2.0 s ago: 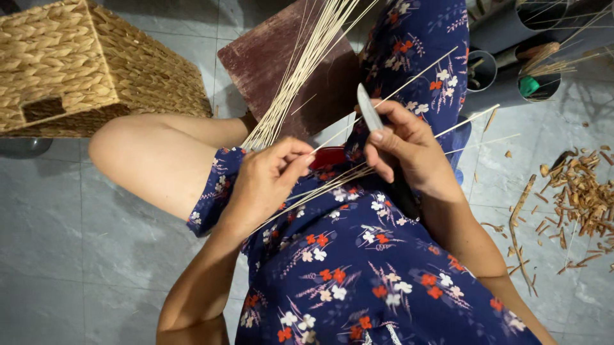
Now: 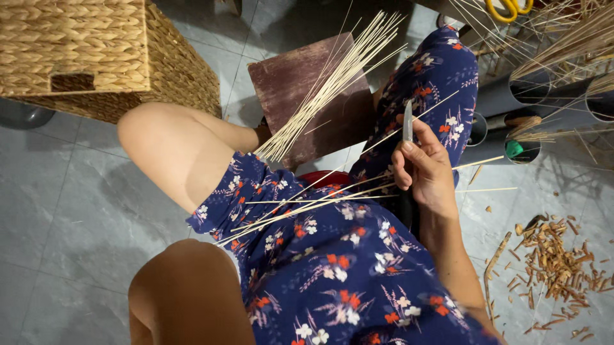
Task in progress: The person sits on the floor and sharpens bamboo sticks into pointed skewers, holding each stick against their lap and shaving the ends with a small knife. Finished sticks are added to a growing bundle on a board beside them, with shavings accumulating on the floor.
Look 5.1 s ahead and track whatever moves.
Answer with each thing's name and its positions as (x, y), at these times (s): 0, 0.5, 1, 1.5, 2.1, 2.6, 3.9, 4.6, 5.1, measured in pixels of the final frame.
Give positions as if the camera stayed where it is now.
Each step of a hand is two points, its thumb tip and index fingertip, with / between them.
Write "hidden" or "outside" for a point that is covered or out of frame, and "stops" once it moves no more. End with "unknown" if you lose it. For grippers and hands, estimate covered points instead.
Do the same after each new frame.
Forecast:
small knife with black handle: (407, 153) (412, 154) (405, 154) (365, 177) (408, 161) (464, 163) (367, 179) (390, 179) (513, 177)
thin bamboo stick: (345, 164) (361, 157) (351, 151) (365, 142) (345, 166) (337, 165) (359, 153) (358, 164) (400, 167)
right hand: (407, 142)/(401, 118) (412, 144)/(405, 118) (403, 145)/(396, 120) (360, 171)/(348, 148) (406, 156)/(397, 132) (467, 137)/(471, 116) (364, 177)/(350, 151) (394, 171)/(388, 143) (543, 138)/(533, 153)

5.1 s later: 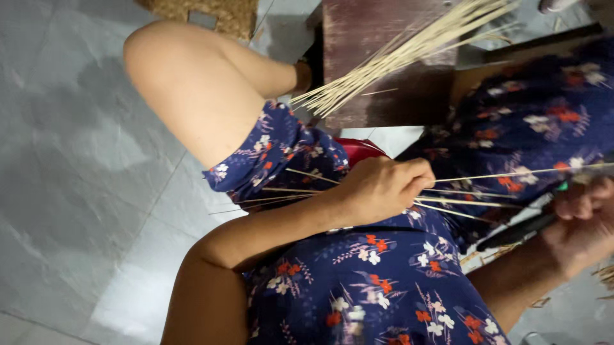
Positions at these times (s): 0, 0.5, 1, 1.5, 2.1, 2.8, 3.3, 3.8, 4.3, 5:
small knife with black handle: (561, 215) (549, 223) (550, 226) (471, 190) (467, 173) (464, 170) (452, 173) (495, 173) (536, 183) (588, 223)
thin bamboo stick: (480, 177) (265, 108) (329, 82) (417, 48) (472, 130) (536, 130) (518, 137) (530, 142) (477, 154) (463, 145)
left hand: (428, 177)/(425, 181) outside outside (378, 46)/(381, 35) (425, 131)/(430, 122) (424, 143)/(429, 135) (423, 152)/(428, 145) (393, 155)/(400, 149) (350, 151)/(362, 145) (326, 139)/(334, 129)
right hand: outside/(599, 200) outside/(597, 198) outside/(594, 203) (472, 182)/(469, 144) (468, 168)/(479, 120) (462, 169)/(472, 126) (453, 170)/(449, 134) (494, 170)/(497, 133) (545, 178)/(557, 144) outside

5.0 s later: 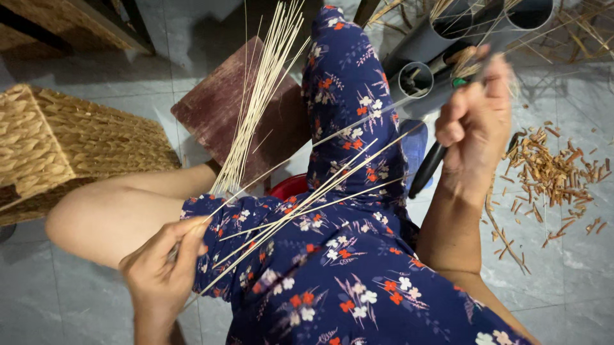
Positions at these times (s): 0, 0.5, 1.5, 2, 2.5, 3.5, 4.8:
small knife with black handle: (455, 120) (458, 145) (483, 109) (346, 151) (450, 117) (405, 124) (453, 111)
thin bamboo stick: (307, 147) (276, 106) (258, 127) (299, 121) (268, 130) (318, 130) (254, 108)
left hand: (197, 225)/(198, 214) (206, 208)/(208, 201) (172, 205)/(178, 200) (222, 205)/(223, 199) (159, 204)/(162, 199) (235, 192)/(237, 181) (247, 125)/(239, 113)
right hand: (475, 83)/(484, 59) (524, 98)/(509, 106) (486, 87)/(479, 60) (342, 152)/(321, 126) (458, 88)/(450, 67) (402, 117)/(402, 67) (462, 90)/(481, 57)

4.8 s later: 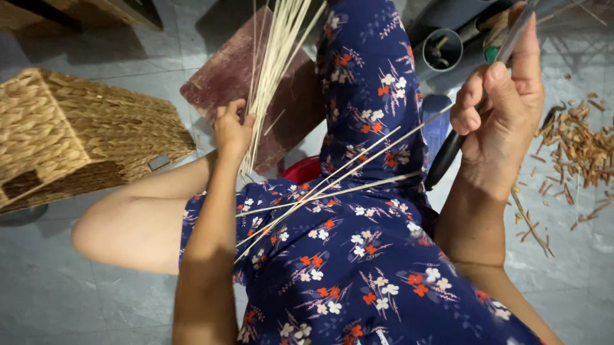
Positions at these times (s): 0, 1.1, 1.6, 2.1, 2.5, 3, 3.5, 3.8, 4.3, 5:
small knife with black handle: (485, 88) (487, 102) (443, 107) (372, 132) (501, 122) (451, 107) (370, 136) (357, 143) (435, 109) (353, 148)
thin bamboo stick: hidden (310, 181) (290, 202) (281, 182) (299, 170) (304, 145) (330, 128) (321, 141) (307, 142) (327, 128)
left hand: (257, 105)/(248, 92) (292, 201)/(292, 194) (289, 195)/(295, 188) (284, 177)/(284, 167) (308, 156)/(307, 151) (305, 139)/(306, 137) (303, 165)/(298, 161) (296, 170)/(291, 170) (282, 173)/(284, 172) (292, 167)/(296, 165)
right hand: (496, 64)/(524, 21) (497, 74)/(518, 27) (440, 91)/(450, 44) (368, 126)/(356, 84) (535, 85)/(530, 46) (439, 103)/(442, 60) (359, 138)/(348, 99) (352, 140)/(338, 109) (421, 101)/(415, 64) (348, 146)/(330, 117)

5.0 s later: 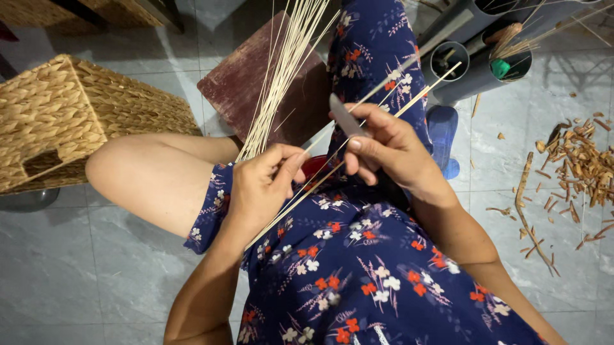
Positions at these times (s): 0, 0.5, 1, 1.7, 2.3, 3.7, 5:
small knife with black handle: (360, 142) (430, 100) (346, 144) (362, 112) (359, 112) (368, 132) (383, 127)
thin bamboo stick: (336, 122) (319, 144) (343, 123) (328, 116) (329, 115) (347, 118) (338, 133)
left hand: (301, 157)/(304, 156) (288, 168)/(295, 172) (298, 155)/(302, 156) (217, 204)/(195, 199) (115, 156)/(108, 160) (316, 153)/(316, 142) (301, 167)/(314, 179)
right hand: (354, 139)/(339, 112) (424, 86)/(424, 61) (349, 145)/(331, 118) (357, 110)/(341, 94) (354, 113)/(338, 93) (365, 128)/(351, 106) (381, 125)/(367, 102)

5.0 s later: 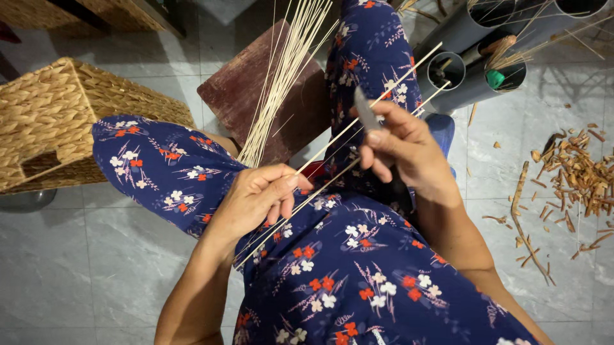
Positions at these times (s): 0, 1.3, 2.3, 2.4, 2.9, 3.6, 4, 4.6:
small knife with black handle: (376, 136) (434, 97) (335, 163) (340, 159) (349, 152) (440, 103) (367, 152) (356, 149)
thin bamboo stick: (331, 142) (289, 97) (323, 134) (347, 128) (368, 102) (324, 137) (344, 111) (322, 141)
left hand: (294, 175)/(307, 187) (250, 163)/(265, 165) (284, 141)/(288, 126) (293, 145)/(301, 131) (305, 156)/(304, 138) (260, 174)/(264, 161) (288, 161)/(296, 150) (304, 157)/(306, 148)
right hand: (374, 134)/(360, 111) (431, 84)/(426, 57) (329, 167)/(315, 123) (332, 159)/(318, 120) (341, 149)/(324, 120) (444, 84)/(443, 50) (367, 153)/(350, 113) (349, 148)/(333, 119)

